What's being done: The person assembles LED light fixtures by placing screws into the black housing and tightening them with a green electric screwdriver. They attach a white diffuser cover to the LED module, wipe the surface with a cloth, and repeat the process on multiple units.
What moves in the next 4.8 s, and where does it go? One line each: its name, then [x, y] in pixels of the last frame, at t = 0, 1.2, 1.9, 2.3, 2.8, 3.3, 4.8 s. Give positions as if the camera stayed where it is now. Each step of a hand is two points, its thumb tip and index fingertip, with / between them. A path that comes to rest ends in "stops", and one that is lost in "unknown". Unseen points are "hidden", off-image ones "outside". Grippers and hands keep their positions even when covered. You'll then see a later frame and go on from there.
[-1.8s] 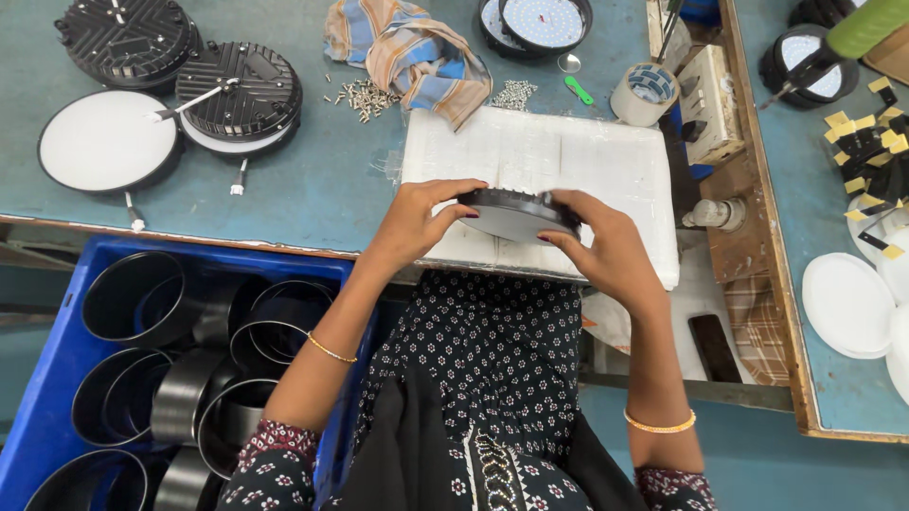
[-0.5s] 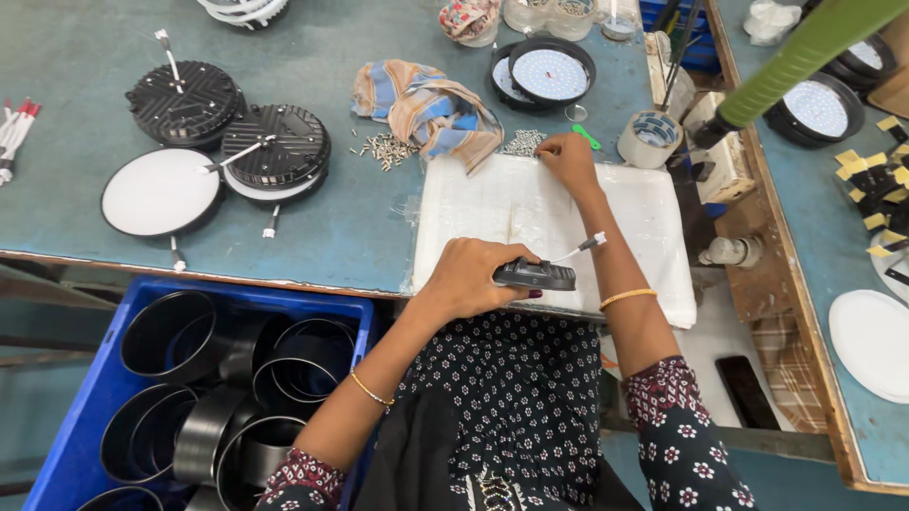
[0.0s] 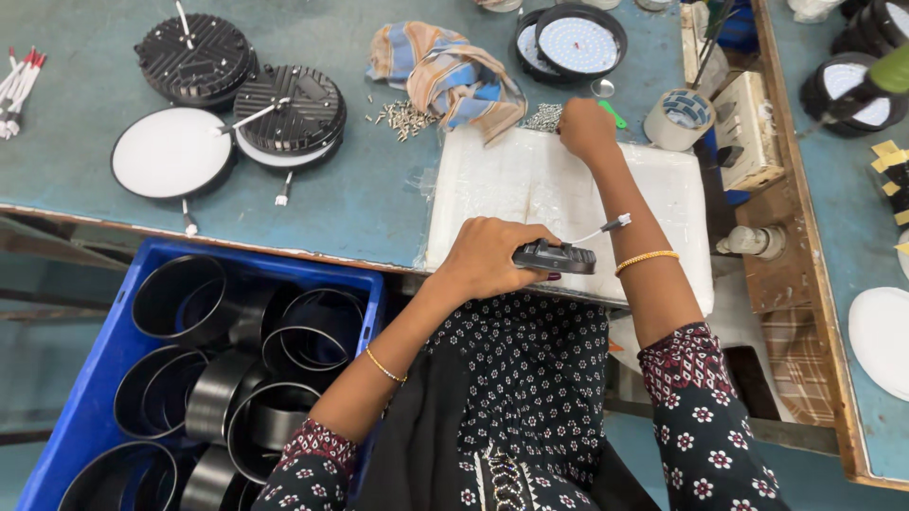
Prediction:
round black light fixture with white cover: [547, 257] [548, 264] [554, 254] [554, 249] [550, 246] [552, 246] [550, 235]
green electric screwdriver: [883, 77] [883, 77] [883, 77] [883, 77] [756, 198] [742, 183] [743, 150]
small silver screw: hidden [562, 266] [562, 257] [563, 254] [557, 249] [562, 247] [557, 237]
left hand: [552, 275]/[555, 247] [554, 279]/[553, 253] [560, 273]/[555, 246] [561, 270]/[556, 241] [558, 267]/[553, 239] [559, 267]/[555, 238] [555, 256]/[551, 228]
right hand: [563, 125]/[561, 122] [572, 277]/[568, 272] [863, 98]/[893, 91] [863, 79]/[867, 78] [827, 154]/[809, 133] [758, 145]/[775, 125] [774, 101]/[766, 104]

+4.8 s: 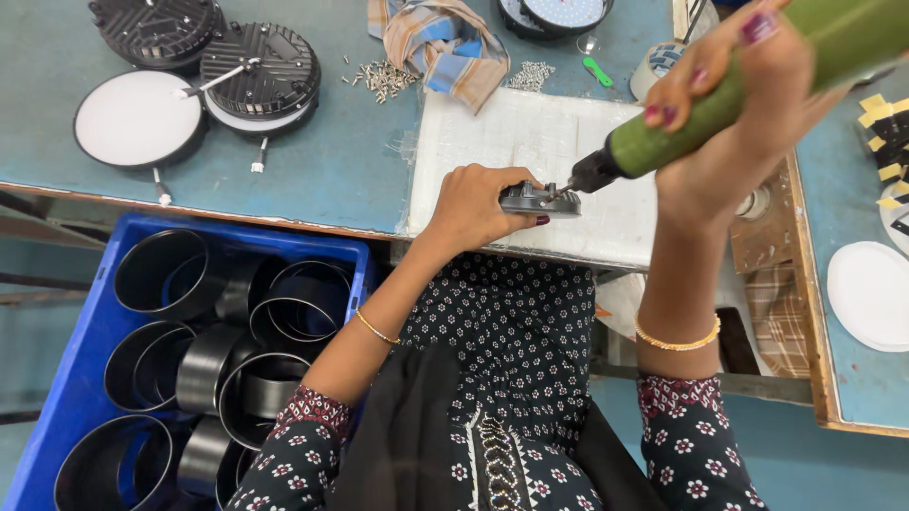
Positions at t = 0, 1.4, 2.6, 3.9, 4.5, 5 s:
round black light fixture with white cover: [535, 200] [122, 129] hidden hidden [158, 119] [158, 119]
green electric screwdriver: [724, 97] hidden [858, 2] stops
round black housing with LED board: [565, 11] [565, 11] [565, 11] outside [542, 175] [542, 175]
blue and orange plaid cloth: [443, 48] [443, 48] [443, 48] [443, 48] [441, 45] [500, 55]
left hand: [541, 221]/[537, 193] [199, 152]/[161, 110] [321, 190]/[320, 180] [542, 11]/outside [487, 76]/[455, 23] unknown
right hand: [757, 44]/[751, 50] [658, 183]/[659, 185] [871, 358]/[900, 359] [656, 214]/[659, 214] [666, 214]/[672, 212] [669, 212]/[673, 213]

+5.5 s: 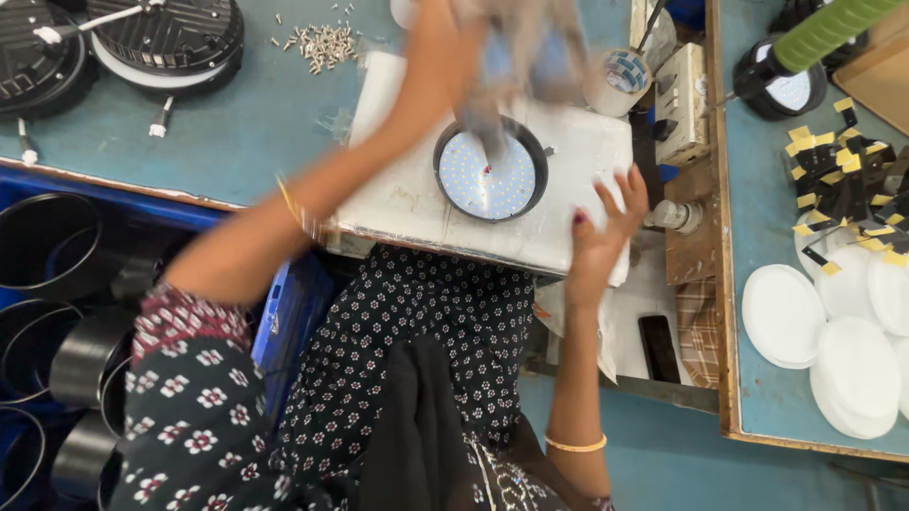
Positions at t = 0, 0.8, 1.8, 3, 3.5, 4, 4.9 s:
blue and orange plaid cloth: [523, 60] [461, 239] [482, 225] [456, 203] [221, 115] [294, 102] [294, 102]
white round diffuser cover: [783, 315] [783, 315] [783, 315] [783, 315] [783, 315] [779, 309] [811, 508]
left hand: [506, 44]/outside [468, 133]/[474, 122] [461, 134]/[469, 130] [440, 214]/[457, 203] [231, 112]/[229, 102] [444, 226]/[485, 149] [554, 486]/[633, 475]
right hand: [577, 216]/[624, 178] [458, 250]/[457, 212] [486, 240]/[506, 206] [448, 218]/[464, 165] [599, 310]/[614, 280] [720, 335]/[746, 329] outside/[805, 504]

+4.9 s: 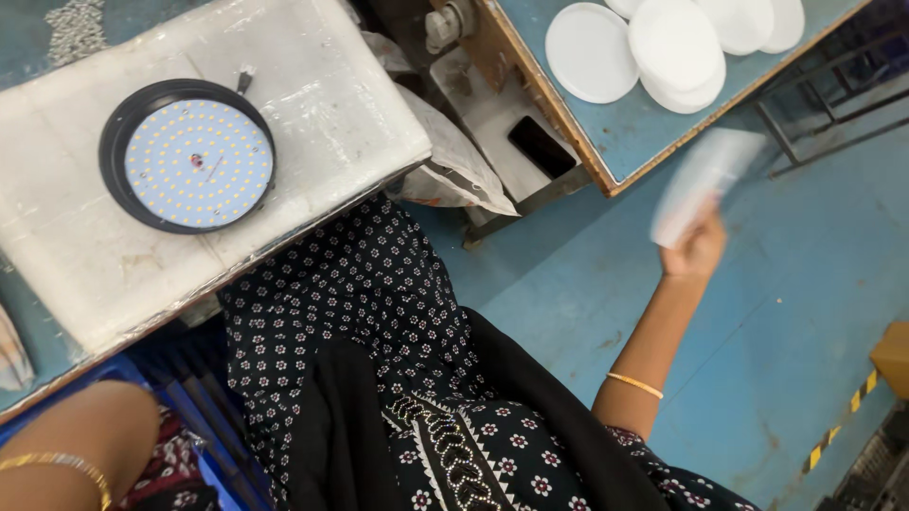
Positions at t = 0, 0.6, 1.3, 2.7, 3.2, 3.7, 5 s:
round black housing with LED board: [189, 156] [189, 156] [189, 156] [235, 131] [264, 146] [269, 189] [274, 193]
white round diffuser cover: [706, 185] [509, 191] [353, 198] [539, 91] [375, 210] [296, 247] [280, 206]
left hand: [396, 480]/[451, 410] [259, 355]/[186, 292] [333, 223]/[337, 209] [163, 140]/[155, 134] [225, 125]/[186, 96] [271, 209]/[274, 160] [293, 215]/[265, 166]
right hand: [713, 195]/[703, 182] [565, 194]/[573, 177] [415, 188]/[403, 160] [585, 109]/[577, 93] [454, 201]/[460, 193] [373, 230]/[372, 221] [316, 186]/[327, 163]

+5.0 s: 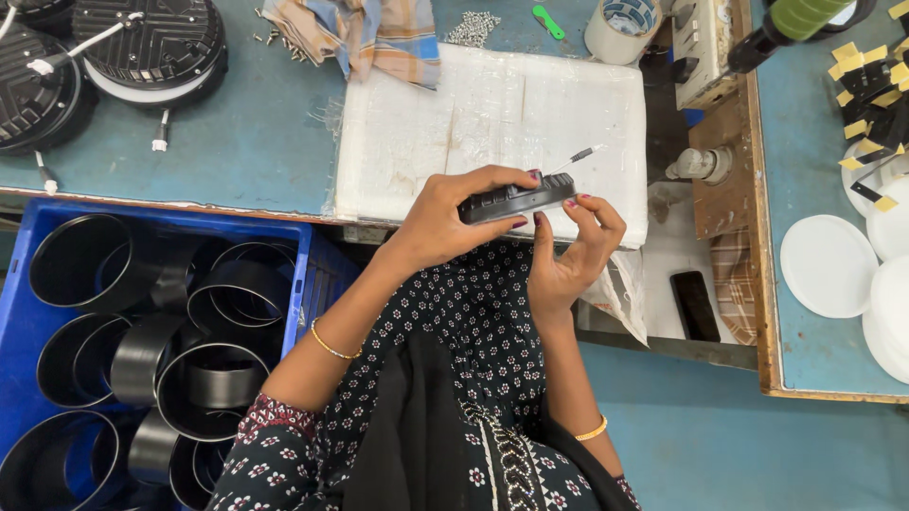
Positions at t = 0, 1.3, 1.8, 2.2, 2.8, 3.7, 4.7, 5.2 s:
green electric screwdriver: [798, 17] [798, 17] [798, 17] [798, 17] [798, 17] [798, 17] outside [713, 91]
round black housing with LED board: [517, 200] [475, 206] [442, 156] [475, 176] [478, 183] [486, 180] [483, 167] [483, 162]
white round diffuser cover: [523, 213] [476, 215] [452, 166] hidden hidden hidden hidden hidden
small silver screw: hidden hidden hidden hidden [514, 114] [513, 186] [518, 167] [517, 166]
left hand: [517, 224]/[531, 181] [435, 189]/[436, 170] [436, 172]/[426, 138] [485, 199]/[484, 161] [487, 206]/[487, 172] [505, 201]/[499, 169] [494, 188]/[491, 155] [497, 184]/[492, 154]
right hand: [537, 214]/[566, 205] [513, 245]/[513, 220] [530, 50]/[524, 36] [509, 12]/[507, 9] [516, 109]/[518, 111] [524, 186]/[533, 181] outside [855, 19]/outside

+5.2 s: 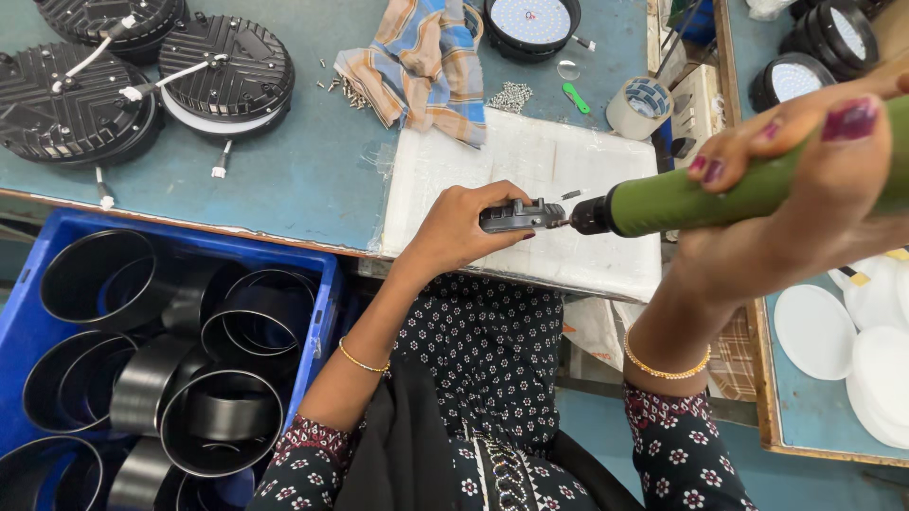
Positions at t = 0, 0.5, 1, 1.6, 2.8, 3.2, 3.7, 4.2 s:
green electric screwdriver: [753, 185] [739, 167] [729, 163] [728, 134] outside stops
round black housing with LED board: [520, 216] [522, 218] [520, 218] [505, 203] [501, 238] [503, 230] [511, 233] [510, 232]
left hand: [529, 236]/[526, 209] [531, 239]/[528, 210] [530, 237]/[527, 209] [504, 224]/[502, 194] [494, 258]/[493, 228] [505, 256]/[505, 218] [511, 256]/[515, 221] [512, 254]/[515, 219]
right hand: [856, 141]/[819, 113] [797, 109]/[855, 75] [766, 114]/[826, 102] [808, 81]/[799, 67] [510, 217]/[504, 194] [527, 91]/[526, 85] [517, 102]/[520, 96] [523, 93]/[524, 91]

